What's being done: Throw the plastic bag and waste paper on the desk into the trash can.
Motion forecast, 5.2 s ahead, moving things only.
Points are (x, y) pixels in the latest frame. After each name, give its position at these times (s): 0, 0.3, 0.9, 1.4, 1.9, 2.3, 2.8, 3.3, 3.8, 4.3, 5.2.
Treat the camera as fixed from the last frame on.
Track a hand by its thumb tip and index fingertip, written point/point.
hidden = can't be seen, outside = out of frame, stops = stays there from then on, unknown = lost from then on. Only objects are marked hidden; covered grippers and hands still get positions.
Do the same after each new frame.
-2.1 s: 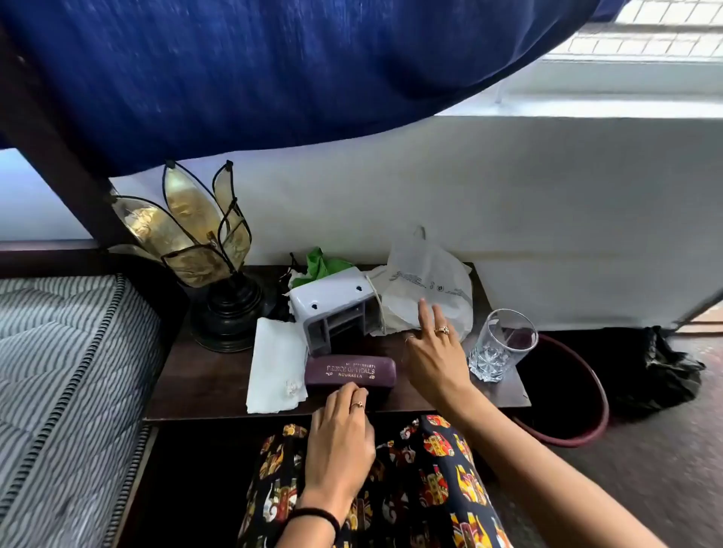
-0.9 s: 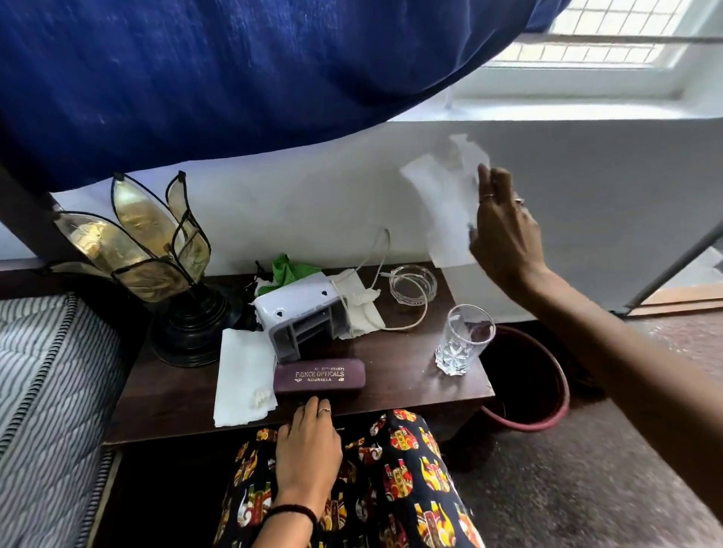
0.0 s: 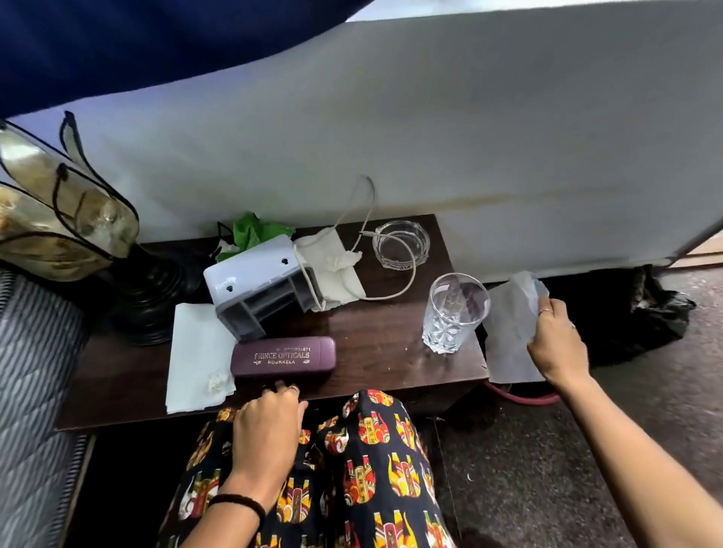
translucent white plastic bag: (512, 328) (509, 329) (513, 356) stops
crumpled green paper: (255, 233) (255, 233) (255, 233) (255, 233) (255, 233) (255, 233) (255, 233) (255, 233) (255, 233) (255, 233) (245, 249)
white paper scrap: (342, 260) (342, 260) (342, 260) (342, 260) (332, 265) (385, 232) (473, 178) (516, 324) hidden hidden hidden
left hand: (303, 420)/(293, 414) (301, 420)/(291, 414) (307, 389)/(299, 379) (303, 389)/(296, 388) (293, 439)/(291, 424) (292, 446)/(291, 430) (303, 383)/(299, 382) (300, 424)/(295, 411) (299, 425)/(292, 412) (305, 385)/(297, 373) (293, 446)/(287, 431)
right hand: (545, 336)/(546, 306) (523, 332)/(530, 304) (487, 222)/(484, 214) (346, 261)/(340, 253) (333, 264)/(326, 262) (347, 248)/(337, 246) (469, 177)/(460, 175) (514, 322)/(514, 316) (520, 280)/(512, 277) (402, 191)/(398, 197) (239, 249)/(231, 237)

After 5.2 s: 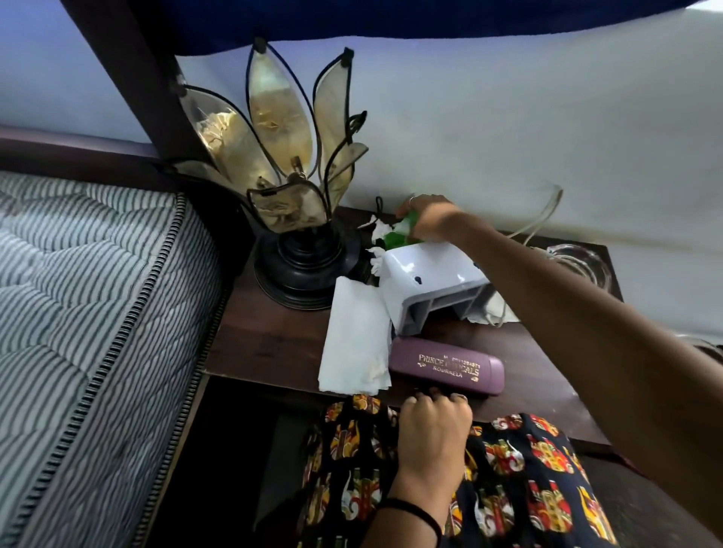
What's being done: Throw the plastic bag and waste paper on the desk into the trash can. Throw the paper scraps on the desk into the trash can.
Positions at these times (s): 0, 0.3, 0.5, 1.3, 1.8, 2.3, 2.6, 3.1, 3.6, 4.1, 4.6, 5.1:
crumpled green paper: (402, 232) (410, 225) (432, 211) outside outside (645, 424) hidden hidden hidden hidden hidden hidden
white paper scrap: (380, 229) (380, 229) (380, 229) (380, 229) (380, 229) (380, 229) (380, 229) (380, 229) (380, 229) (378, 229) (392, 241) (523, 172)
left hand: (441, 462)/(445, 447) (440, 462)/(444, 449) (441, 471)/(447, 453) (466, 448)/(452, 435) (448, 434)/(441, 417) (449, 435)/(445, 415) (453, 431)/(442, 412) (477, 407)/(458, 395) (441, 468)/(449, 458) (450, 468)/(446, 457) (449, 470)/(445, 452) (448, 462)/(451, 448)
right hand: (409, 233)/(397, 216) (420, 222)/(418, 213) (434, 197)/(404, 182) outside outside (711, 378)/(699, 391) outside (622, 197)/(598, 203) (405, 211)/(410, 222) (383, 230)/(386, 222) (395, 239)/(393, 231) (532, 181)/(511, 178)

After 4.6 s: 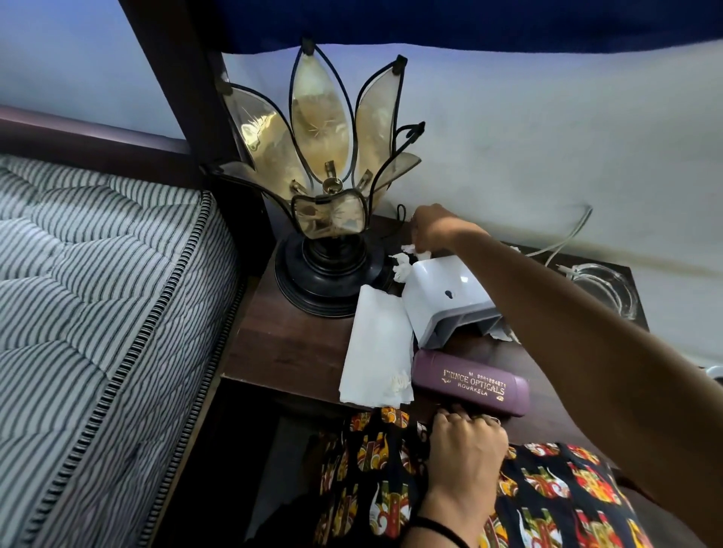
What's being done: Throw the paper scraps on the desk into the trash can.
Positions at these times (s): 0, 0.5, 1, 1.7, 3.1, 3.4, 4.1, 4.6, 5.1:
white paper scrap: (415, 251) (562, 191) outside hidden hidden hidden hidden hidden hidden
white paper scrap: (400, 268) (400, 268) hidden hidden (401, 278) (405, 261) outside outside hidden
left hand: (471, 492)/(468, 474) (469, 483)/(474, 470) (487, 427)/(476, 428) (487, 436)/(475, 429) (478, 495)/(477, 480) (472, 488)/(474, 477) (478, 427)/(477, 426) (486, 434)/(475, 420) (488, 441)/(481, 414)
right hand: (419, 250)/(416, 241) (572, 201)/(551, 196) outside outside (400, 267)/(397, 242) (412, 235)/(406, 223) outside outside outside

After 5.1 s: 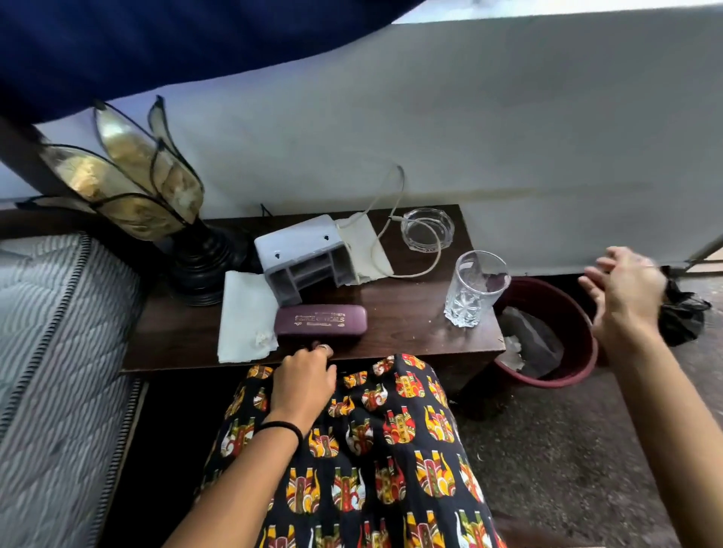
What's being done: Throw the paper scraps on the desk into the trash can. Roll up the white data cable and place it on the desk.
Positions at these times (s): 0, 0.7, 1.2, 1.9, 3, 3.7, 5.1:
white paper scrap: (263, 339) hidden hidden (574, 287) hidden hidden hidden
white data cable: (394, 224) (394, 224) (394, 224) (394, 224) (394, 221) (390, 215) outside
left hand: (335, 358)/(333, 342) (304, 372)/(312, 361) (305, 368)/(315, 346) (319, 352)/(325, 335) (321, 343)/(322, 331) (326, 253)/(312, 211) unknown
right hand: (616, 251)/(606, 247) (271, 337)/(241, 334) (260, 314)/(231, 306) (577, 279)/(581, 282) (349, 277)/(358, 269) (358, 192)/(357, 201) outside

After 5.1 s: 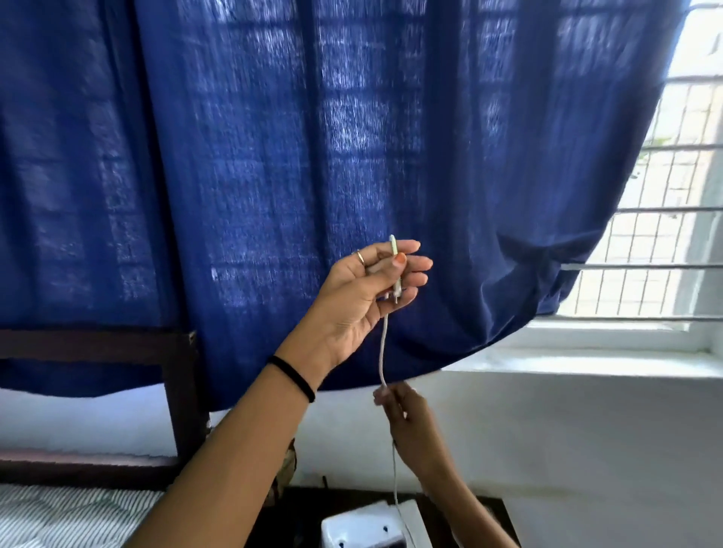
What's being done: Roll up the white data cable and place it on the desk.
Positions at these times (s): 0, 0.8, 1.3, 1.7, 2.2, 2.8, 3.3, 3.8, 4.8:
white data cable: (385, 322) (330, 234) (402, 178) (384, 251) (373, 256) (353, 318) (381, 363) (486, 492) (372, 343)
left hand: (403, 262)/(419, 250) (348, 132)/(365, 121) (358, 208)/(405, 204) (342, 255)/(398, 267) (333, 207)/(381, 204) (351, 278)/(375, 278) (388, 354)/(393, 389) (388, 368)/(399, 443) (345, 305)/(374, 313)
right hand: (385, 392)/(375, 401) (363, 298)/(332, 298) (475, 159)/(429, 183) (434, 204)/(405, 232) (395, 313)/(365, 334) (346, 432)/(346, 427) (370, 378)/(388, 376) (358, 411)/(379, 377) (368, 457)/(346, 459)

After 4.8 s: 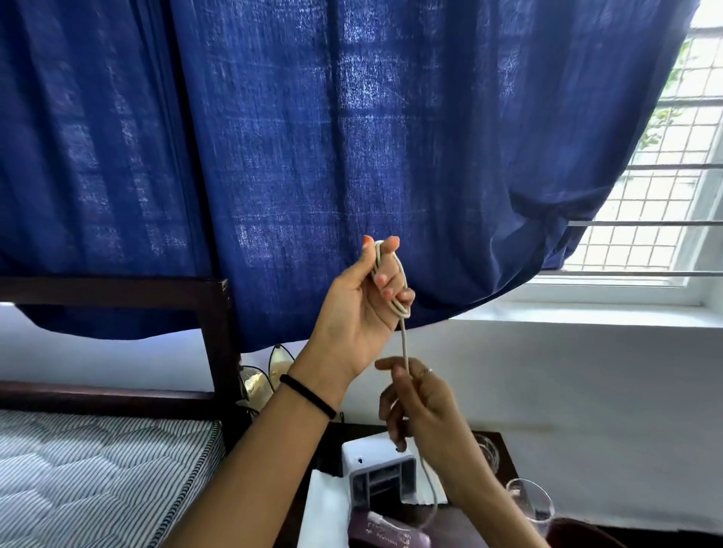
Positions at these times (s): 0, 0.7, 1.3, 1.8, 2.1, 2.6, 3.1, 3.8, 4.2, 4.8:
white data cable: (392, 285) (386, 308) (419, 345) (406, 382) (389, 429) (420, 450) (457, 474) (461, 475) (451, 508) outside
left hand: (377, 239)/(402, 244) (404, 299)/(410, 304) (415, 309)/(424, 347) (377, 334)/(404, 365) (389, 362)/(414, 371) (435, 426)/(447, 446) (443, 410)/(468, 468) (439, 415)/(455, 456) (434, 451)/(447, 483) (428, 508)/(440, 539)
right hand: (394, 367)/(375, 369) (403, 317)/(397, 316) (422, 306)/(410, 305) (419, 438)/(398, 446) (401, 531)/(390, 530) (433, 439)/(421, 440) (462, 419)/(447, 412) (460, 467)/(449, 453) (461, 494)/(453, 471) (455, 531)/(443, 525)

